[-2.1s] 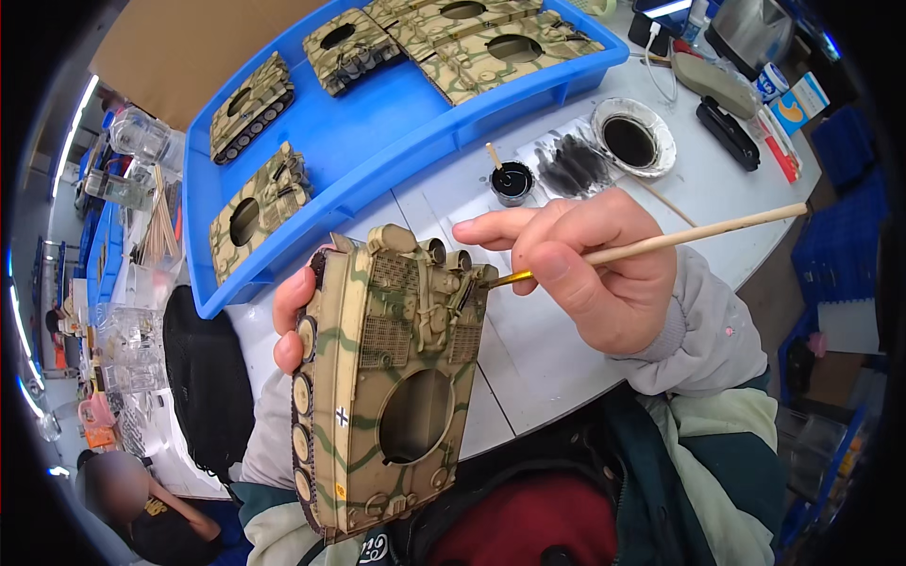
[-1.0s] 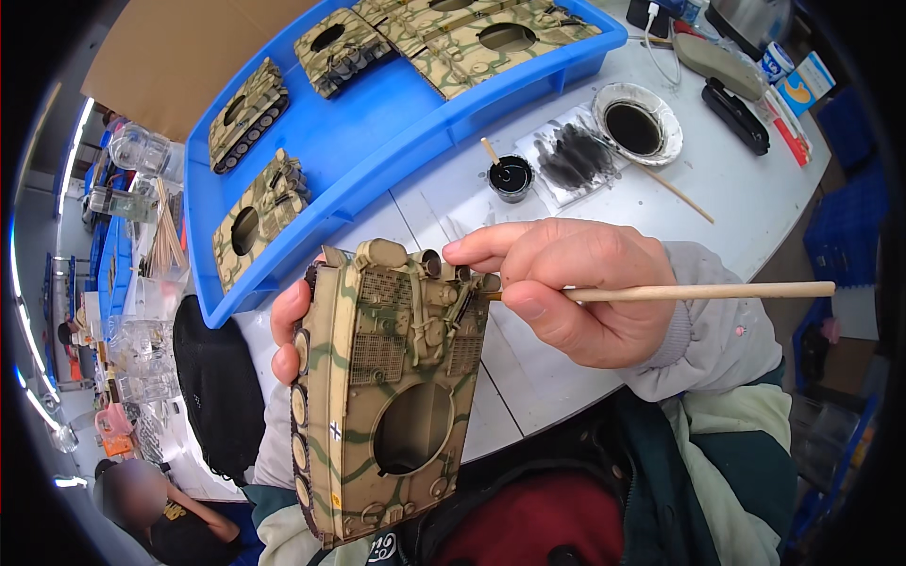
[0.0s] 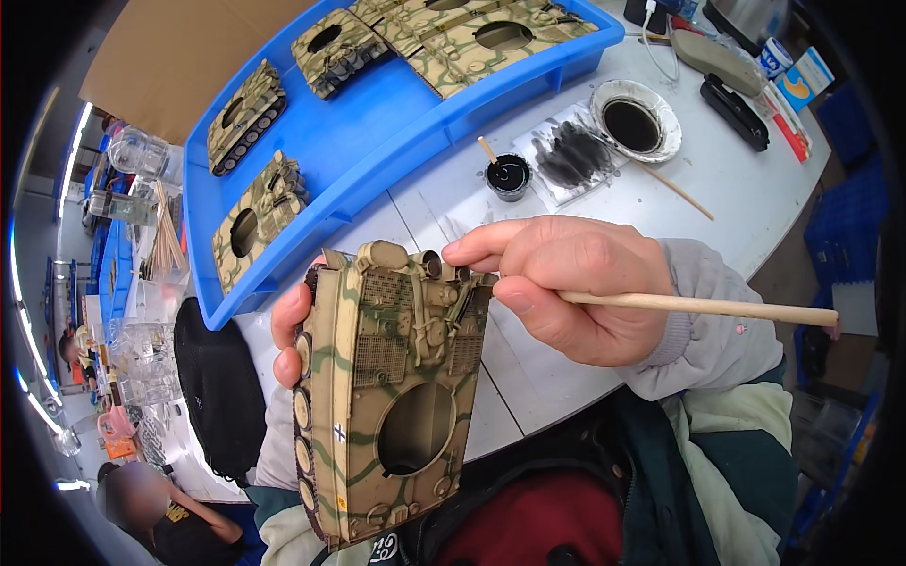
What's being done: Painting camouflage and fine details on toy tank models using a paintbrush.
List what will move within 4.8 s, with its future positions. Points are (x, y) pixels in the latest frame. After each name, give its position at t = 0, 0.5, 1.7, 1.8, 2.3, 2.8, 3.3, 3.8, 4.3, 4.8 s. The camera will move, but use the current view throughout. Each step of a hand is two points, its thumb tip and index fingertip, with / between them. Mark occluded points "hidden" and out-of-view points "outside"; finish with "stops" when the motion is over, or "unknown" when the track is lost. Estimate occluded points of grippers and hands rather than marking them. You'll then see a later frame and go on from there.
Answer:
camouflage toy tank hull: (392, 391) (392, 392) (396, 413) (396, 412) (395, 412) (395, 411) (395, 411) (374, 371) (331, 296) (331, 255)
wooden-handled paintbrush: (655, 303) (658, 277) (660, 349) (659, 350) (656, 354) (656, 355) (655, 357) (652, 222) (623, 206) (618, 216)
left hand: (249, 357)/(293, 272) (252, 364)/(287, 280) (276, 425)/(286, 335) (277, 425)/(292, 332) (275, 424)/(293, 330) (275, 427)/(287, 339) (271, 423)/(294, 331) (277, 320)/(341, 261) (451, 373)/(455, 279) (426, 368)/(454, 319)
right hand: (491, 291)/(525, 291) (506, 286)/(537, 289) (514, 340)/(541, 318) (514, 339)/(541, 318) (507, 335)/(551, 317) (509, 336)/(539, 320) (507, 335)/(535, 320) (569, 230)/(563, 222) (548, 219)/(554, 207) (539, 244)/(538, 248)

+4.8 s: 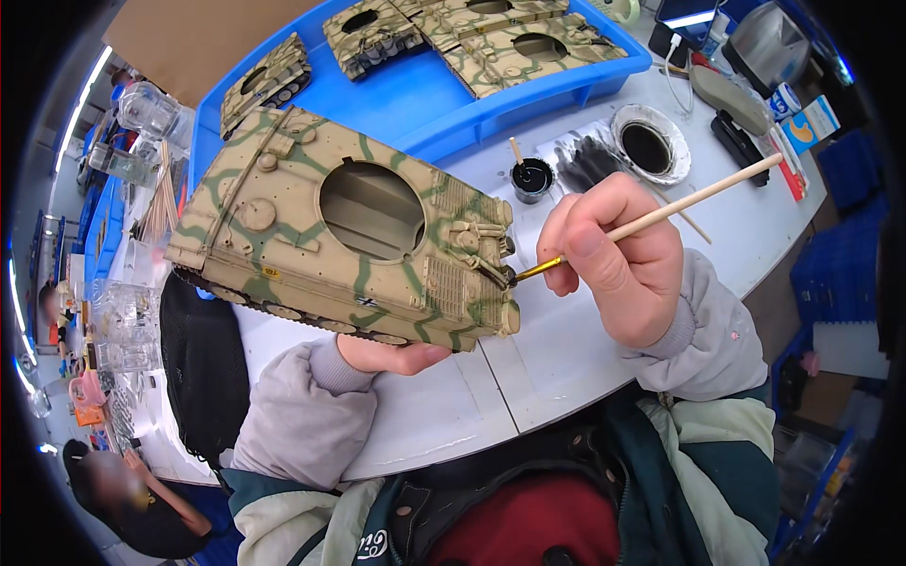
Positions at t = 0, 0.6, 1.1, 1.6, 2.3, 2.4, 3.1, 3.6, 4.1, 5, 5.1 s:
camouflage toy tank hull: (347, 233) (342, 236) (341, 236) (341, 237) (339, 239) (339, 239) (336, 242) (336, 245) (342, 242) (340, 196) (341, 191)
wooden-handled paintbrush: (644, 221) (650, 238) (649, 238) (645, 233) (640, 240) (639, 238) (633, 239) (630, 254) (628, 251) (635, 140) (620, 135)
left hand: (430, 357)/(463, 311) (432, 356)/(458, 318) (431, 362)/(459, 322) (428, 360)/(456, 321) (428, 360)/(464, 322) (426, 362)/(466, 324) (429, 365)/(464, 324) (429, 366)/(464, 333) (433, 365)/(463, 332) (338, 335)/(380, 226) (284, 317)/(354, 221)
right hand: (573, 238)/(568, 243) (562, 263)/(564, 255) (549, 262)/(554, 264) (546, 253)/(551, 255) (539, 261)/(545, 263) (536, 267)/(542, 269) (537, 257)/(540, 255) (521, 286)/(528, 264) (528, 274)/(535, 258) (561, 140)/(561, 149) (552, 142)/(559, 154)

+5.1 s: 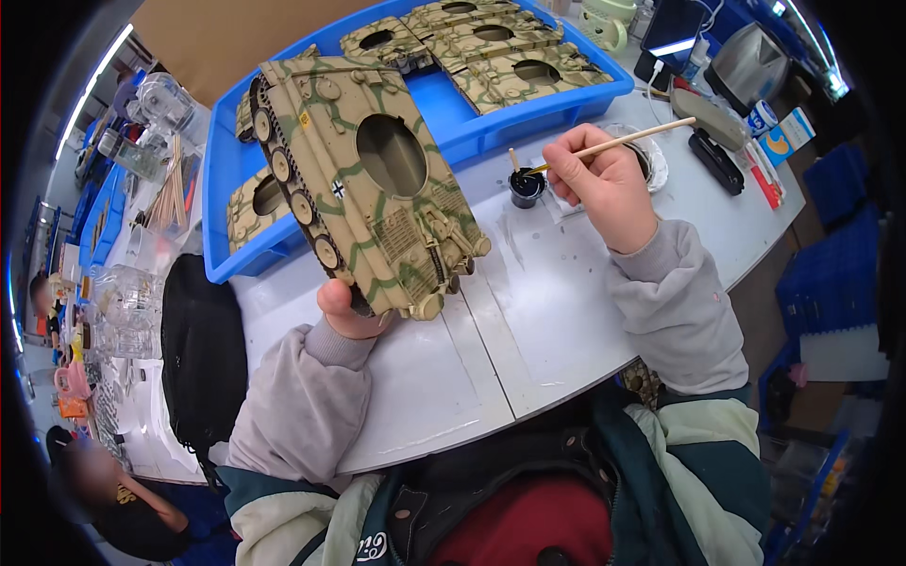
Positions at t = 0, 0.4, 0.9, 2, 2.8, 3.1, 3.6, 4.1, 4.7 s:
camouflage toy tank hull: (364, 184) (384, 182) hidden (325, 212) (294, 252) (296, 254) (295, 252) (287, 256) (282, 256)
wooden-handled paintbrush: (606, 146) (597, 142) (590, 144) (561, 183) (528, 320) (536, 329) (540, 329) (540, 327) (535, 332)
left hand: (301, 295)/(372, 213) (281, 275)/(366, 200) unknown
right hand: (549, 151)/(554, 162) (542, 159)/(554, 175) (531, 165)/(546, 179) (457, 206)/(469, 207) (424, 330)/(431, 313) (431, 330)/(441, 339) (428, 334)/(440, 341) (415, 335)/(426, 333) (401, 341)/(419, 327)

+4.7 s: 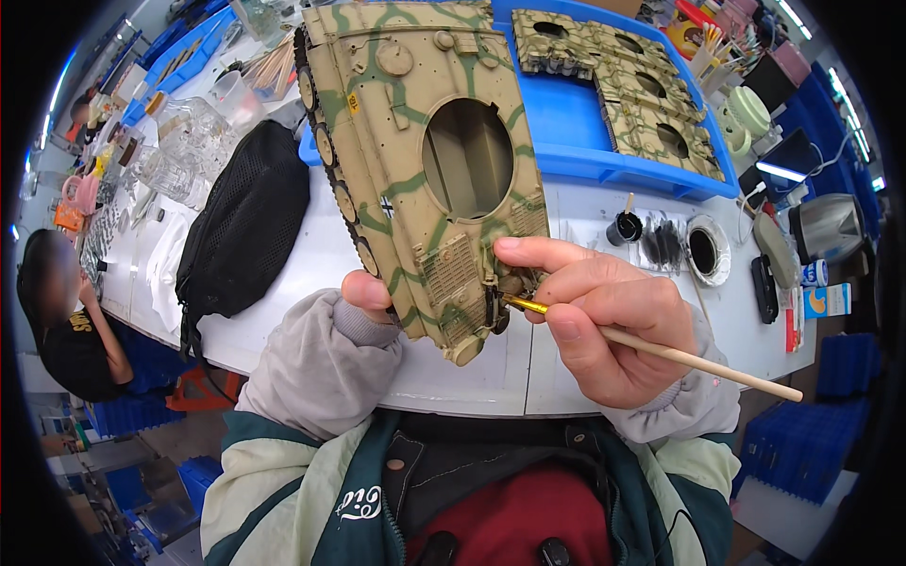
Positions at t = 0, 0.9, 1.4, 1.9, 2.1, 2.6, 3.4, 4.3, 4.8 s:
camouflage toy tank hull: (426, 175) (428, 174) (430, 174) (433, 174) (439, 175) (449, 180) stops
wooden-handled paintbrush: (650, 347) (657, 345) (656, 341) (661, 331) (666, 311) (660, 315) stops
left hand: (323, 286)/(447, 208) (329, 281)/(459, 217) (336, 284)/(461, 221) (334, 276)/(458, 214) (323, 272)/(460, 216) (325, 273)/(478, 211) (321, 278)/(480, 211) (327, 272)/(466, 205) (334, 271)/(450, 222)
right hand: (534, 308)/(569, 305) (568, 312)/(571, 312) (569, 312)/(572, 312) (575, 311)/(589, 313) (601, 297)/(611, 300) (571, 304)/(584, 301) stops

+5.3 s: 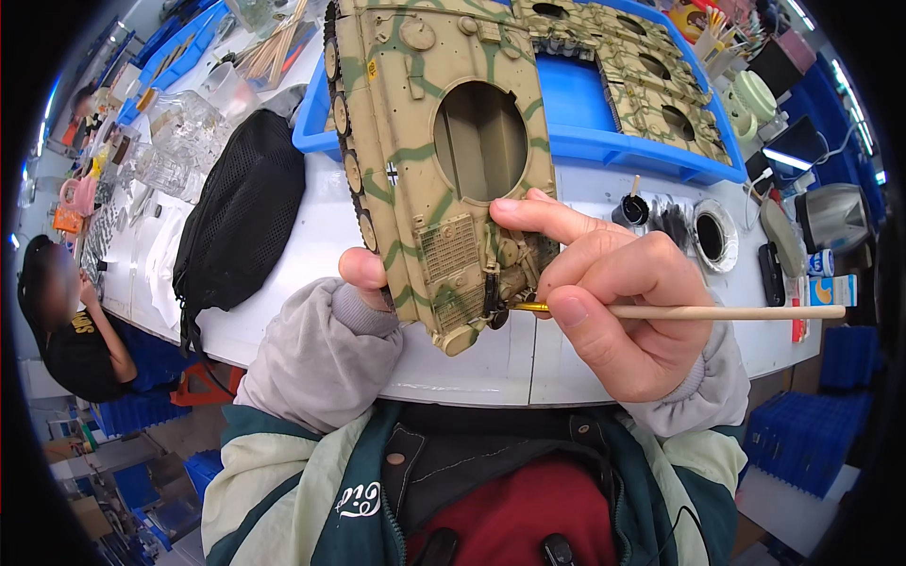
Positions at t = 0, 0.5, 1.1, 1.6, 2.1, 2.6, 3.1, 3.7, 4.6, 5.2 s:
camouflage toy tank hull: (443, 163) (445, 162) (448, 162) (446, 163) (436, 170) (447, 171) (386, 177) (395, 173) (431, 166) (424, 166)
wooden-handled paintbrush: (672, 313) (676, 306) (671, 296) (720, 253) (757, 216) (704, 201) (697, 200) (700, 199) (674, 297) (663, 322)
right hand: (566, 294)/(581, 296) (570, 296)/(585, 293) (581, 283)/(594, 280) unknown

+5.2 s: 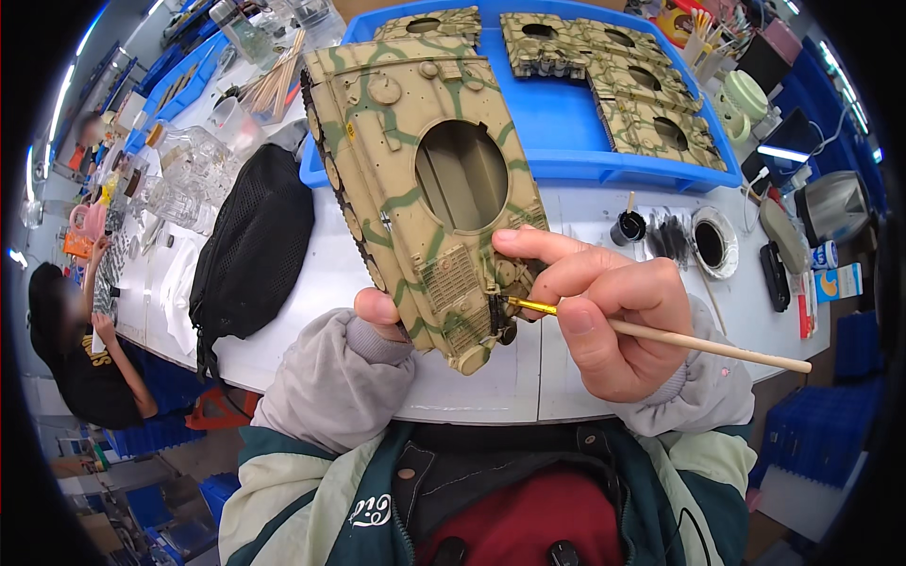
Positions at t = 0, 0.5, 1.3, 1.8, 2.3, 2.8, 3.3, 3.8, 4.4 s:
camouflage toy tank hull: (429, 198) (427, 197) (427, 198) (425, 198) (424, 197) (423, 200) (397, 231) (486, 299) (502, 312)
wooden-handled paintbrush: (657, 334) (654, 337) (656, 339) (657, 340) (657, 342) (663, 336) (781, 241) (723, 209) (692, 204)
left hand: (358, 314)/(453, 223) (360, 309)/(457, 222) (355, 310)/(458, 220) (330, 304)/(458, 228) (351, 310)/(456, 224) (352, 313)/(454, 220) (402, 211)/(485, 234) (388, 201)/(466, 157) (411, 225)/(500, 189)
right hand: (576, 306)/(572, 302) (569, 308)/(568, 299) (568, 308)/(567, 299) (568, 308)/(568, 303) (563, 309)/(568, 303) (567, 306)/(572, 299) (772, 202)/(744, 204) (686, 191)/(685, 206) (644, 205)/(650, 223)

